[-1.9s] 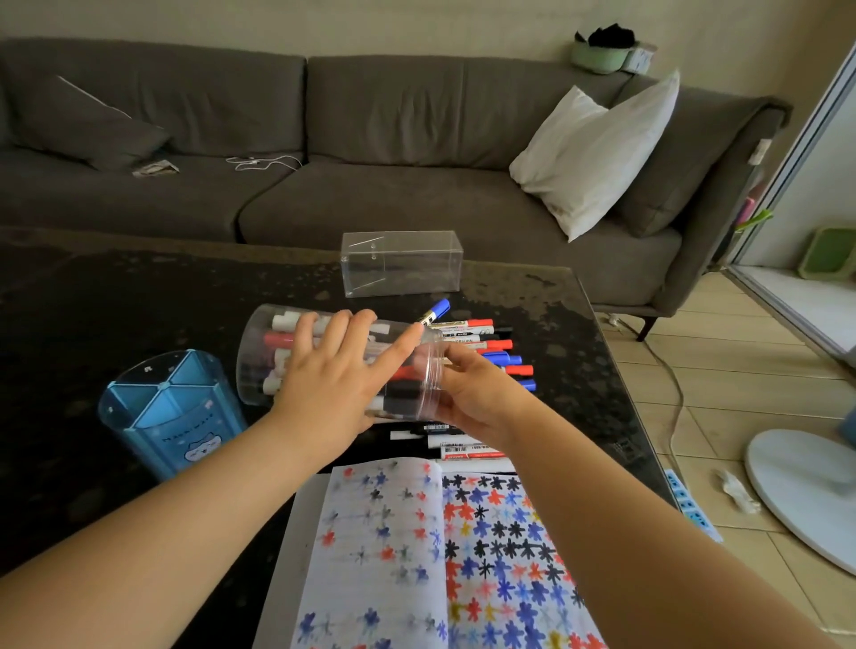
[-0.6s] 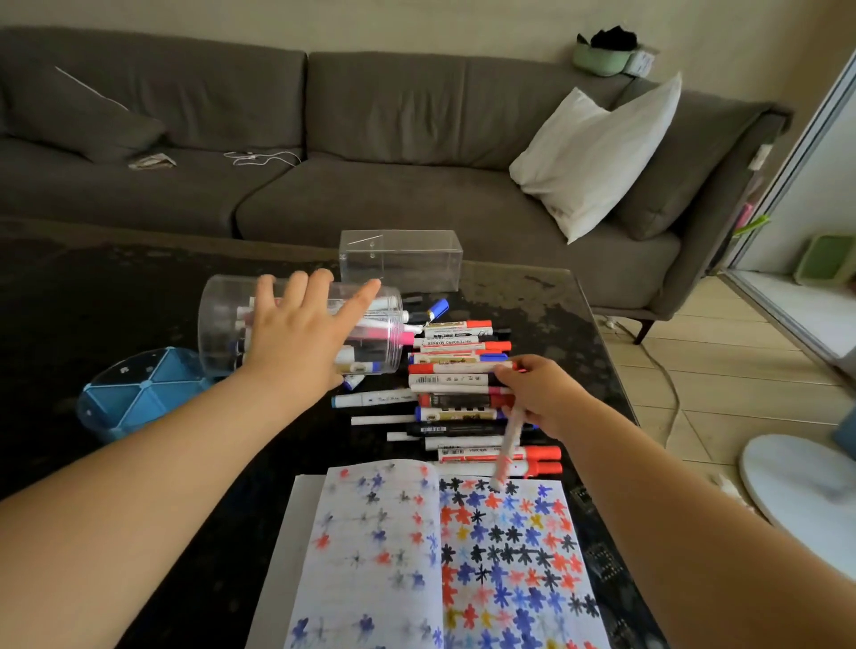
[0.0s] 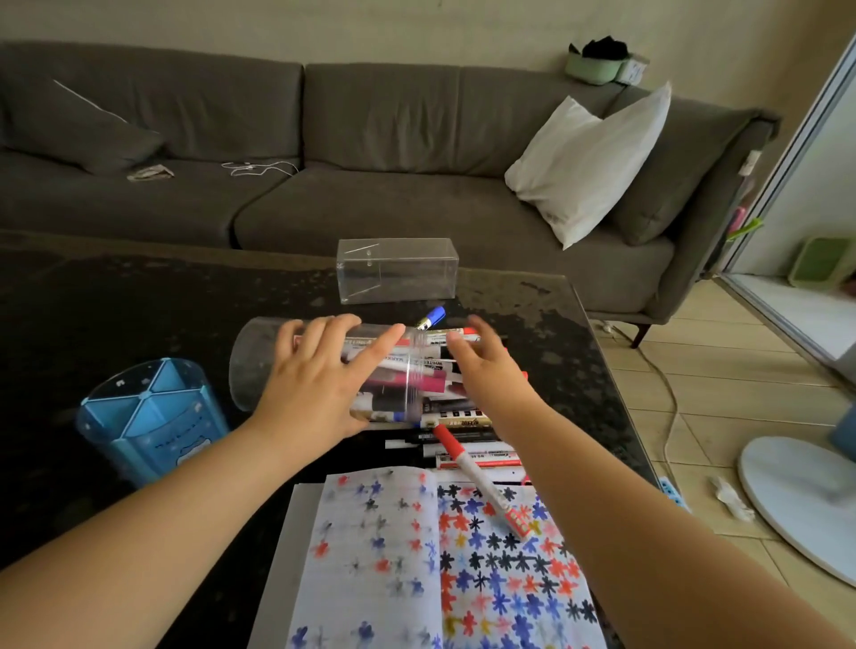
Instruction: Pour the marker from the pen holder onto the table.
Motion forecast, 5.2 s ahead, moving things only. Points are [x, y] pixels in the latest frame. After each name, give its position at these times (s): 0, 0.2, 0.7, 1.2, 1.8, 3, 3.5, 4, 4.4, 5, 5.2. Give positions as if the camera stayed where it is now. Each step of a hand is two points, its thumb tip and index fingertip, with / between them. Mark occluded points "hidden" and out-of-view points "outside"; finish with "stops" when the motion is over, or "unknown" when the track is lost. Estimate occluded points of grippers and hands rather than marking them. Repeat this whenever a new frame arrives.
clear plastic jar: [328, 371] [319, 365] [323, 357] [341, 339] [278, 323] [327, 354] [326, 359] [338, 374] [380, 344] [375, 335] [352, 348]
white marker with red cap: [481, 482] [481, 482] [481, 482] [481, 482] [481, 482] [481, 482] [489, 533] [457, 457] hidden hidden hidden
bunch of assorted markers: [448, 395] [432, 381] [445, 389] [436, 371] [453, 380] [456, 389] stops
left hand: [364, 431]/[383, 325] [353, 429]/[377, 320] [352, 419]/[381, 312] [340, 410]/[405, 304] [319, 373]/[342, 271] [367, 415]/[373, 302] [370, 415]/[373, 301] [380, 436]/[388, 319] [383, 376]/[441, 324] [354, 391]/[436, 310] [348, 415]/[403, 316]
right hand: [448, 333]/[461, 317] [443, 350]/[439, 347] [446, 344]/[454, 325] [463, 335]/[443, 347] [488, 349]/[488, 353] [501, 380]/[487, 360] [489, 520]/[494, 500] [459, 451]/[458, 436] [468, 347]/[442, 349] [470, 367]/[453, 366] [457, 383]/[444, 386]

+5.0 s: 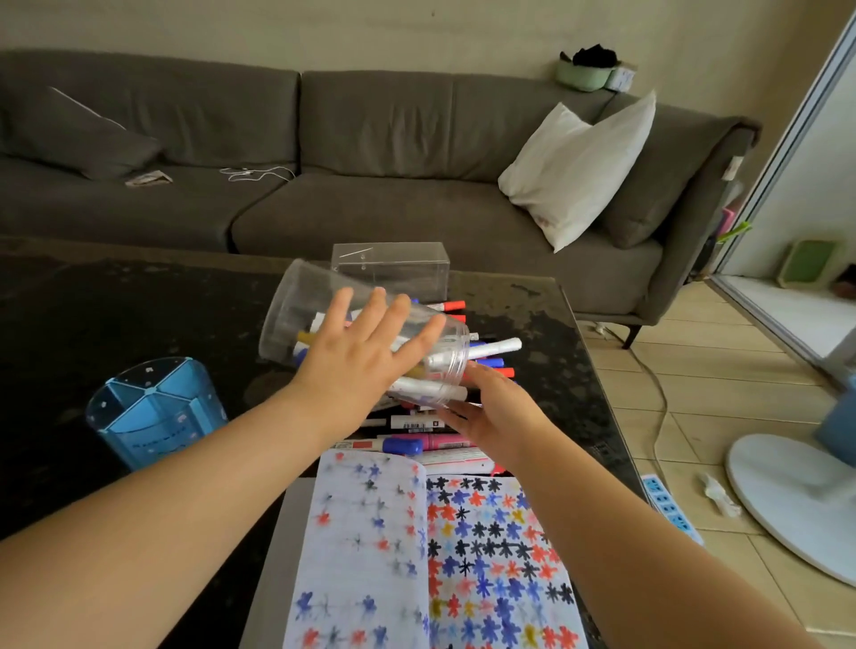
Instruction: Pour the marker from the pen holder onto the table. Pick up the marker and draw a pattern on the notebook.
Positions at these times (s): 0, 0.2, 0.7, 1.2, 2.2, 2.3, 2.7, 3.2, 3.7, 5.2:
clear plastic jar: [365, 335] [344, 347] [291, 348] [340, 350] [341, 367] [342, 365] [348, 369] [300, 346] [283, 341] [268, 346]
open notebook with star drawings: [428, 562] [428, 562] [428, 562] [428, 562] [428, 562] [428, 562] [428, 562] [428, 562] [428, 562] [419, 593]
yellow marker: [347, 357] [347, 358] [346, 362] [376, 380] [360, 378] [362, 378] [389, 374] [420, 369] [428, 406] [417, 508]
yellow marker cap: hidden hidden hidden hidden hidden hidden hidden [475, 368] [469, 397] [447, 549]
white marker with blue ends: hidden hidden hidden hidden hidden hidden hidden [429, 351] [425, 387] [450, 510]
blue marker cap: hidden hidden hidden hidden hidden hidden hidden [398, 347] [390, 388] [423, 468]
left hand: [345, 388]/[422, 311] [341, 411]/[391, 316] [326, 405]/[332, 301] [369, 419]/[389, 317] [384, 422]/[392, 328] [389, 419]/[394, 328] [387, 424]/[399, 330] [354, 393]/[336, 289] [316, 335]/[234, 296] [389, 640]/[404, 574]
right hand: [457, 365]/[441, 364] [445, 381]/[432, 383] [467, 372]/[470, 357] [402, 374]/[392, 341] [363, 395]/[353, 397] [367, 399]/[349, 399] [369, 374]/[355, 376] [465, 361]/[449, 348] [454, 394]/[437, 383] [471, 619]/[510, 529]

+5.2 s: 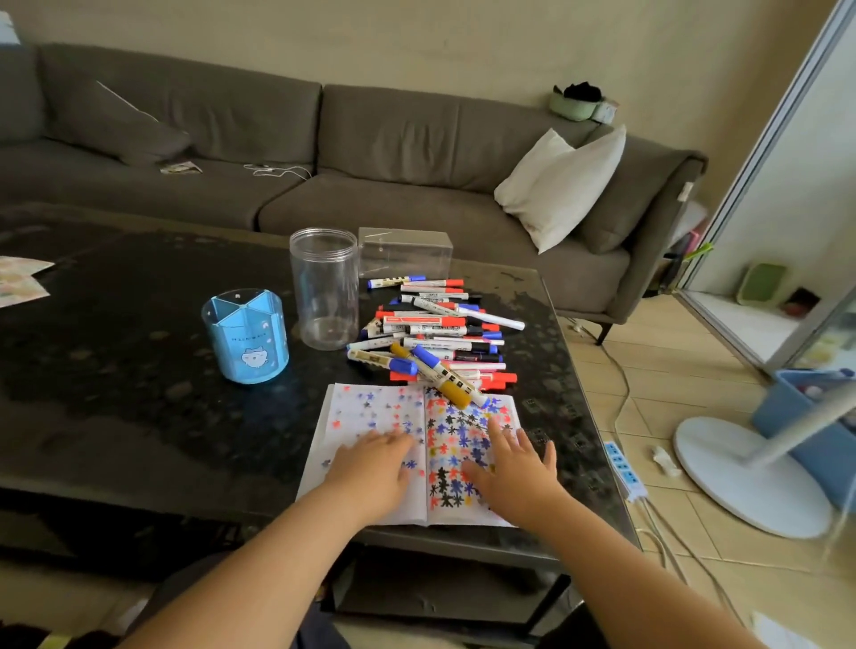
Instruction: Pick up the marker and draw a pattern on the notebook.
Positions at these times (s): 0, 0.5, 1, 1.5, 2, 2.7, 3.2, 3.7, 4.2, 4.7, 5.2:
blue divided pen holder: [246, 336] [246, 336] [246, 336] [259, 344] [327, 357] stops
yellow marker: [431, 375] [431, 375] [431, 375] [431, 375] [431, 375] [468, 346] [474, 369] [457, 393] [458, 394] [460, 392] [463, 398]
yellow marker cap: [455, 393] [455, 393] [455, 393] [455, 393] [455, 393] [459, 386] [445, 374] [432, 389] [434, 386] [442, 361] [416, 354]
left hand: [410, 461]/[419, 433] [418, 409]/[395, 397] [281, 379]/[252, 326] [259, 334]/[255, 339] [323, 355]/[324, 352] [443, 382]/[445, 379] [454, 387]/[456, 388] [441, 395]/[432, 416] [456, 402]/[445, 412] [445, 371]/[465, 380] [422, 354]/[424, 363]
right hand: [463, 455]/[491, 412] [439, 398]/[424, 371] [388, 442]/[382, 406] [375, 425]/[373, 393] [378, 423]/[375, 392] [457, 373]/[460, 380] [474, 387]/[485, 377] [440, 409]/[430, 406] [435, 410]/[445, 416] [445, 377]/[429, 400] [440, 408]/[453, 424]

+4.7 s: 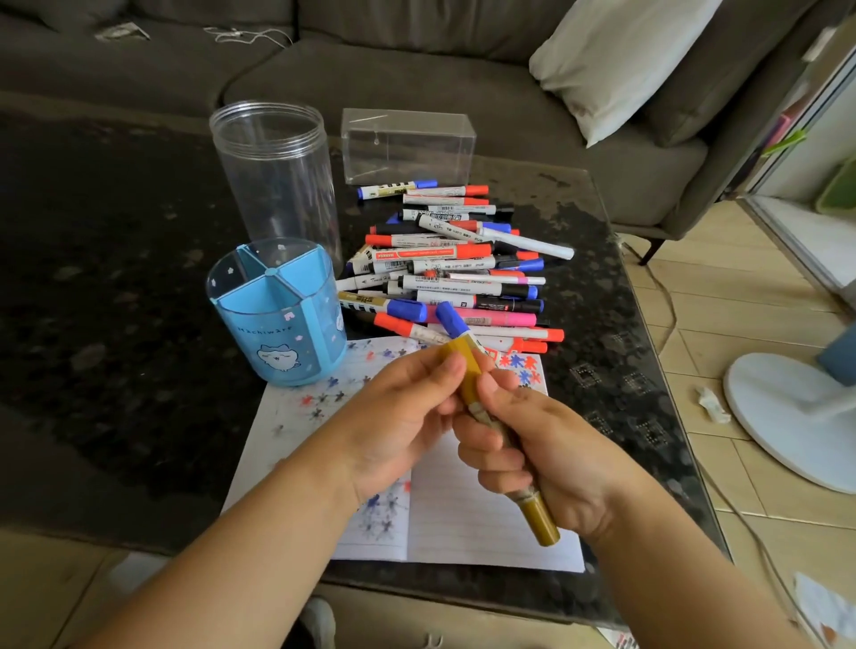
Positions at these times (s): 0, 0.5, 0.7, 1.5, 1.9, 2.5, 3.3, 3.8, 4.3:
yellow marker: [503, 442] [500, 422] [530, 419] [517, 324] [524, 314] [574, 386] [538, 470] [518, 401] [516, 411]
yellow marker cap: [464, 364] [414, 337] [402, 337] [445, 320] [435, 322] [420, 386] [418, 415] [426, 456] [405, 468]
white marker with blue ends: [473, 348] [473, 348] [473, 348] [472, 298] [478, 297] [481, 318] stops
blue marker cap: [451, 320] [451, 320] [451, 320] [439, 287] [439, 291] [440, 311] stops
left hand: [468, 356]/[501, 371] [429, 322]/[433, 331] [424, 333]/[423, 335] [462, 321]/[457, 317] [455, 321]/[444, 326] [444, 388]/[441, 364] [432, 411]/[429, 363] [412, 472]/[416, 466] [447, 450]/[460, 401]
right hand: [467, 369]/[440, 411] [457, 403]/[477, 432] [492, 386]/[486, 402] [492, 316]/[494, 329] [495, 305]/[490, 312] [558, 363]/[523, 335] [489, 452]/[469, 415] [459, 389]/[461, 400] [459, 393]/[483, 410]

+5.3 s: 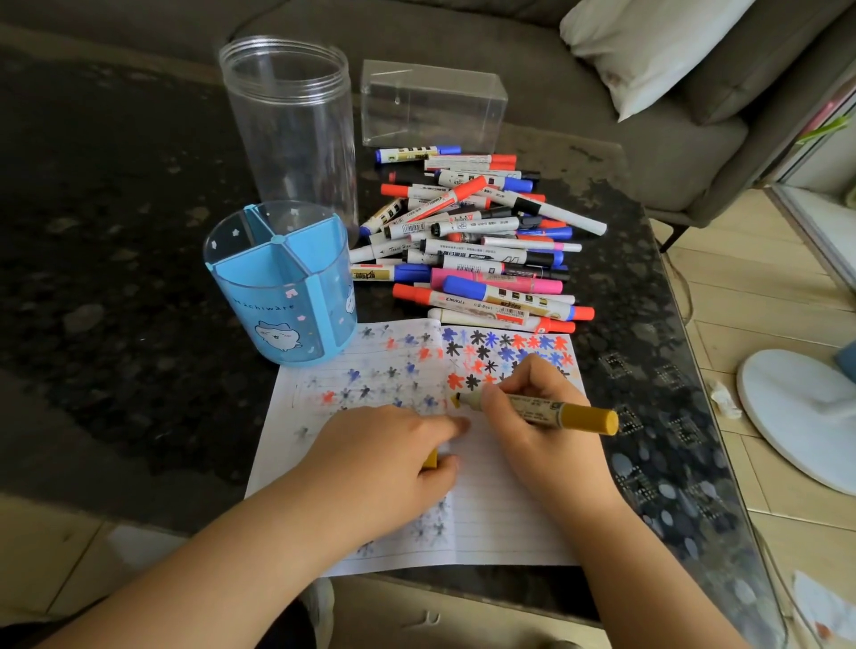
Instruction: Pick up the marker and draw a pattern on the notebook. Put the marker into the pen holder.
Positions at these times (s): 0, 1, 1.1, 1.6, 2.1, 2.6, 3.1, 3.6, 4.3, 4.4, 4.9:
yellow marker: [538, 411] [597, 395] [621, 381] [619, 395] [607, 390] [593, 401] [474, 343] [154, 162] [237, 271] stops
yellow marker cap: [431, 458] [418, 366] [420, 365] [464, 355] [495, 387] [501, 409] [411, 322] [77, 78] [203, 238] stops
left hand: [468, 432]/[488, 385] [457, 356]/[460, 351] [420, 318]/[442, 337] [457, 320]/[495, 351] [499, 343]/[492, 401] [503, 356]/[489, 423] [455, 300]/[430, 319] [112, 57]/[110, 62] [390, 289]/[404, 250] [436, 325]/[450, 289] [461, 314]/[467, 280]
right hand: [476, 387]/[508, 412] [528, 347]/[544, 370] [551, 341]/[560, 360] [575, 362]/[576, 386] [573, 353]/[586, 399] [547, 376]/[579, 410] [560, 329]/[570, 314] [355, 264]/[340, 237] [510, 337]/[507, 322] [527, 340]/[526, 318] [486, 293]/[488, 261]

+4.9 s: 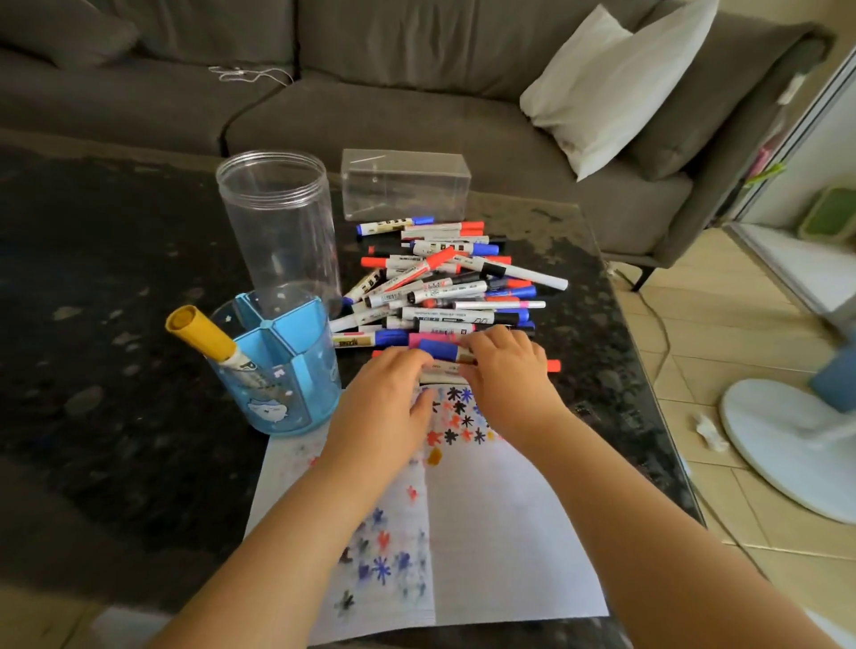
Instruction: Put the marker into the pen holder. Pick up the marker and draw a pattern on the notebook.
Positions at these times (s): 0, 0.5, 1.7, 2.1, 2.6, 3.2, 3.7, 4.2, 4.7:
white marker with blue ends: [471, 356] [500, 422] [497, 511] [493, 478] [507, 508] [494, 508] [478, 467] [503, 509] [499, 483]
blue marker cap: [437, 349] [464, 411] [452, 458] [453, 445] [469, 441] [468, 432] [448, 430] [458, 437] [426, 420]
left hand: [434, 378]/[438, 347] [470, 414]/[477, 392] [484, 438]/[443, 479] [465, 408]/[451, 455] [478, 418]/[486, 448] [480, 418]/[513, 443] [452, 403]/[478, 426] [466, 399]/[501, 426] [438, 383]/[452, 412]
right hand: [458, 354]/[459, 324] [488, 416]/[480, 396] [450, 477]/[459, 515] [441, 469]/[466, 481] [475, 433]/[444, 484] [471, 440]/[449, 487] [446, 437]/[460, 400] [466, 430]/[456, 474] [457, 461]/[466, 475]

